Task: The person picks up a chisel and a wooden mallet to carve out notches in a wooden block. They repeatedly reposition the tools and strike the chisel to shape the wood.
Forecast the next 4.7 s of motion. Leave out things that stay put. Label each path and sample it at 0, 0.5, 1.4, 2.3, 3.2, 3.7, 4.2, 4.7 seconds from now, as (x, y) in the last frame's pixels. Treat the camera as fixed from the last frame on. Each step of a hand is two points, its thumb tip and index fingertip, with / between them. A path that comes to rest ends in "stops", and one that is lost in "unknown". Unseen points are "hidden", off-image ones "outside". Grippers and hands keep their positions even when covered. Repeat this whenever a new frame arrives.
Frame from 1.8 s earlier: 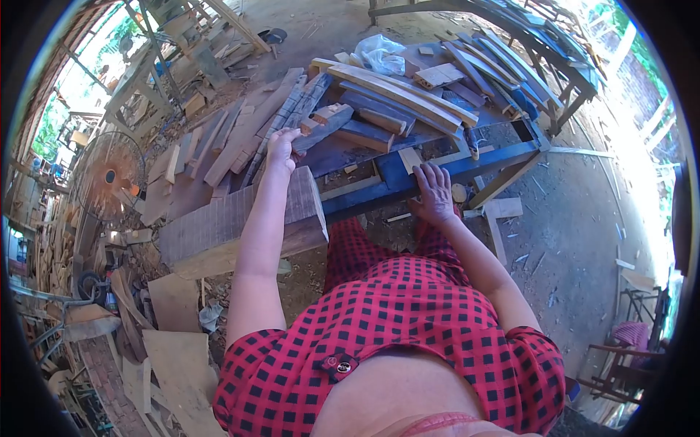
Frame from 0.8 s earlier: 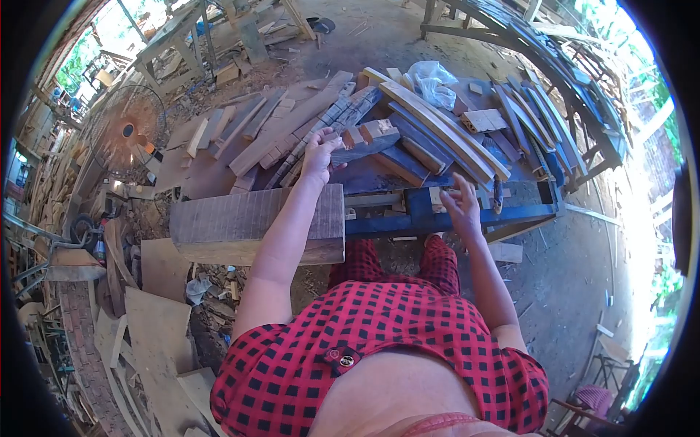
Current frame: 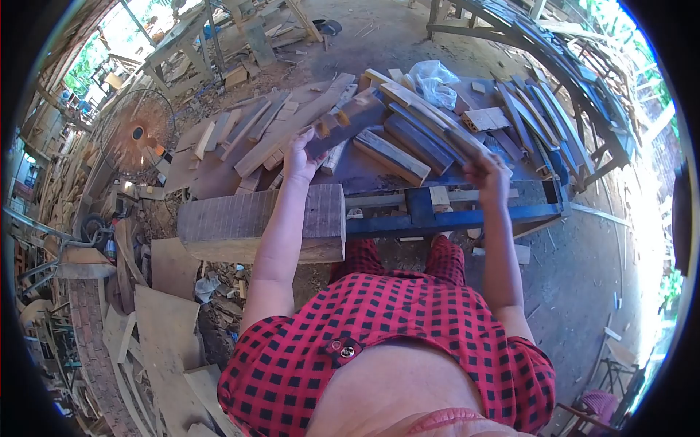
notched wooden block: (346, 125) (413, 205) (424, 213) stops
wooden-handled chisel: (470, 146) (540, 182) (440, 181) (382, 188) (389, 197) (391, 192) (387, 194) (382, 196)
plain wooden block mallet: (392, 157) (392, 157) (392, 157) (389, 155) (394, 174) (378, 157) (376, 134) (452, 223)
left hand: (312, 130)/(311, 126) (387, 201)/(384, 192) (415, 206)/(414, 171) (407, 196)/(400, 188) (415, 198)/(406, 199) (416, 197)/(415, 197) (415, 201)/(412, 194) (414, 197)/(404, 194)
right hand: (483, 152)/(481, 152) (559, 191)/(556, 186) (426, 185)/(451, 182) (401, 172)/(410, 156) (425, 189)/(422, 158) (434, 190)/(422, 143) (424, 205)/(423, 150) (458, 257)/(473, 229)

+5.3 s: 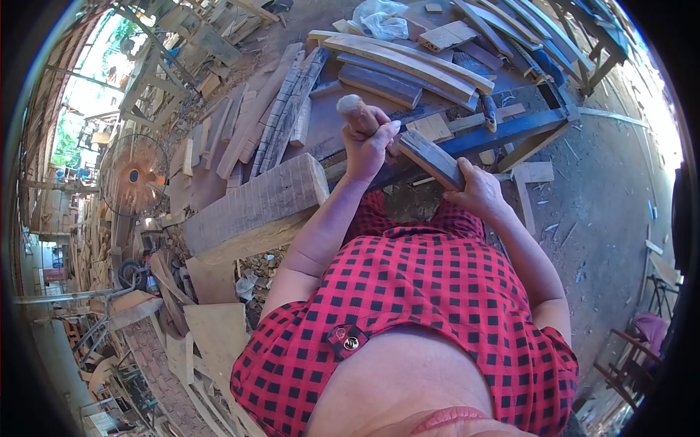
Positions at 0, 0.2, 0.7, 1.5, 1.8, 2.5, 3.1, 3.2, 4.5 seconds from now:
wooden-handled chisel: (364, 120) (381, 112) (408, 122) (418, 119) (420, 124) (419, 127) (347, 116) (335, 122) (326, 145)
plain wooden block mallet: (431, 158) (433, 157) (438, 102) (461, 90) (457, 110) (461, 121) (431, 154) (429, 159) (281, 120)
left hand: (395, 122)/(386, 123) (409, 122)/(403, 124) (432, 133)/(422, 128) (438, 136)/(425, 137) (440, 138)/(437, 125) (443, 136)/(434, 129) (381, 121)/(369, 118) (364, 121)/(353, 119) (355, 143)/(350, 144)
right hand: (449, 196)/(461, 167) (451, 194)/(461, 167) (488, 138)/(497, 89) (499, 148)/(504, 93) (492, 161)/(498, 114) (492, 172)/(500, 124) (454, 192)/(463, 162) (449, 196)/(459, 168) (326, 147)/(306, 99)

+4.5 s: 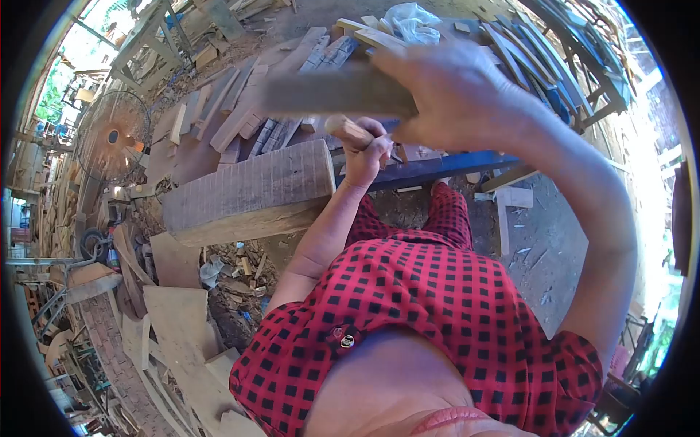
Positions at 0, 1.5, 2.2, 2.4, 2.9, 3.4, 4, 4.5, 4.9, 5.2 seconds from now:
wooden-handled chisel: (357, 134) (372, 139) (433, 113) (432, 108) (446, 121) (454, 125) (457, 133) (460, 138) (427, 116) (367, 127)
plain wooden block mallet: (339, 94) (408, 104) (446, 166) (446, 164) (505, 125) (608, 132) (506, 135) (604, 132) (503, 131) (444, 169)
left hand: (388, 140)/(382, 139) (403, 141)/(396, 138) (455, 134)/(443, 137) (455, 130)/(444, 133) (459, 143)/(456, 132) (465, 149)/(464, 132) (475, 153)/(470, 140) (471, 159)/(471, 142) (449, 140)/(443, 131) (398, 123)/(387, 125)
right hand: (401, 135)/(388, 80) (449, 159)/(448, 111) (455, 201)/(469, 181) (456, 201)/(471, 182) (498, 174)/(506, 154) (564, 172)/(568, 136) (519, 183)/(526, 154) (561, 179)/(564, 142) (499, 184)/(503, 163) (453, 207)/(468, 189)

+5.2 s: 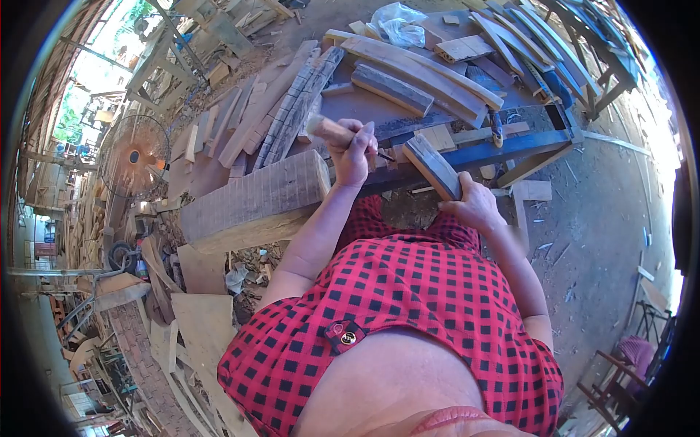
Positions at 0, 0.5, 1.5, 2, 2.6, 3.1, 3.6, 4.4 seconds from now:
wooden-handled chisel: (341, 135) (365, 123) (419, 119) (426, 133) (433, 134) (424, 144) (324, 132) (335, 154)
plain wooden block mallet: (433, 167) (460, 149) (570, 76) (458, 124) (580, 106) (456, 146) (430, 167) (387, 112)
left hand: (371, 128)/(361, 131) (396, 128)/(385, 128) (435, 145)/(428, 133) (445, 149)/(440, 135) (446, 154)/(444, 137) (446, 157)/(445, 142) (353, 124)/(343, 125) (364, 153)/(357, 150)

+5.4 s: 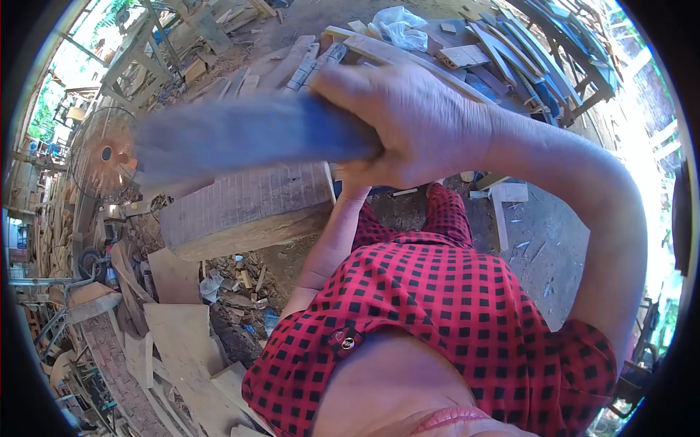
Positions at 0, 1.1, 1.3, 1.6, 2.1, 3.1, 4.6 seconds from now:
wooden-handled chisel: hidden (363, 150) (377, 142) (396, 100) (426, 106) (450, 127) (447, 140)
plain wooden block mallet: (262, 137) (418, 93) (436, 158) (435, 162) (444, 170) (511, 132) (505, 137)
left hand: (374, 154)/(373, 150) (393, 151)/(385, 151) (404, 148)/(393, 148) (425, 112)/(419, 118) (449, 118)/(439, 125) (463, 144)/(461, 131) (458, 148)/(458, 140)
right hand: (355, 155)/(340, 103) (446, 145)/(446, 119) (452, 189)/(450, 175) (449, 196)/(446, 185) (452, 194)/(448, 185) (520, 174)/(524, 150) (515, 184)/(518, 155)

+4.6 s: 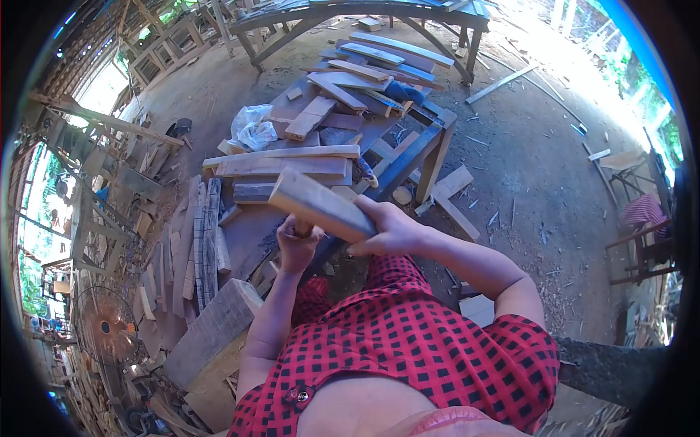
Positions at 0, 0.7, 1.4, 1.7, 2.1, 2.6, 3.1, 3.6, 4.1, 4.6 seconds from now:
wooden-handled chisel: (302, 227) (233, 273) (240, 269) (242, 269) (248, 264) (247, 266) (245, 256) (250, 234) (261, 227) (292, 217)
plain wooden block mallet: (324, 205) (329, 236) (160, 245) (162, 287) (160, 273) (180, 280) (317, 230) (319, 234) (322, 233) (327, 136)
left hand: (317, 226)/(311, 220) (246, 256)/(239, 260) (259, 258)/(253, 262) (258, 261)/(252, 262) (263, 255)/(258, 255) (261, 255)/(258, 259) (265, 244)/(258, 249) (276, 228)/(272, 236) (285, 224)/(282, 233) (308, 223)/(299, 211)
right hand: (356, 240)/(355, 206) (348, 263)/(355, 246) (214, 285)/(193, 239) (199, 294)/(179, 258) (208, 293)/(188, 260) (218, 298)/(198, 259) (335, 258)/(346, 237) (342, 260)/(354, 241) (344, 259)/(354, 241) (326, 214)/(323, 172)

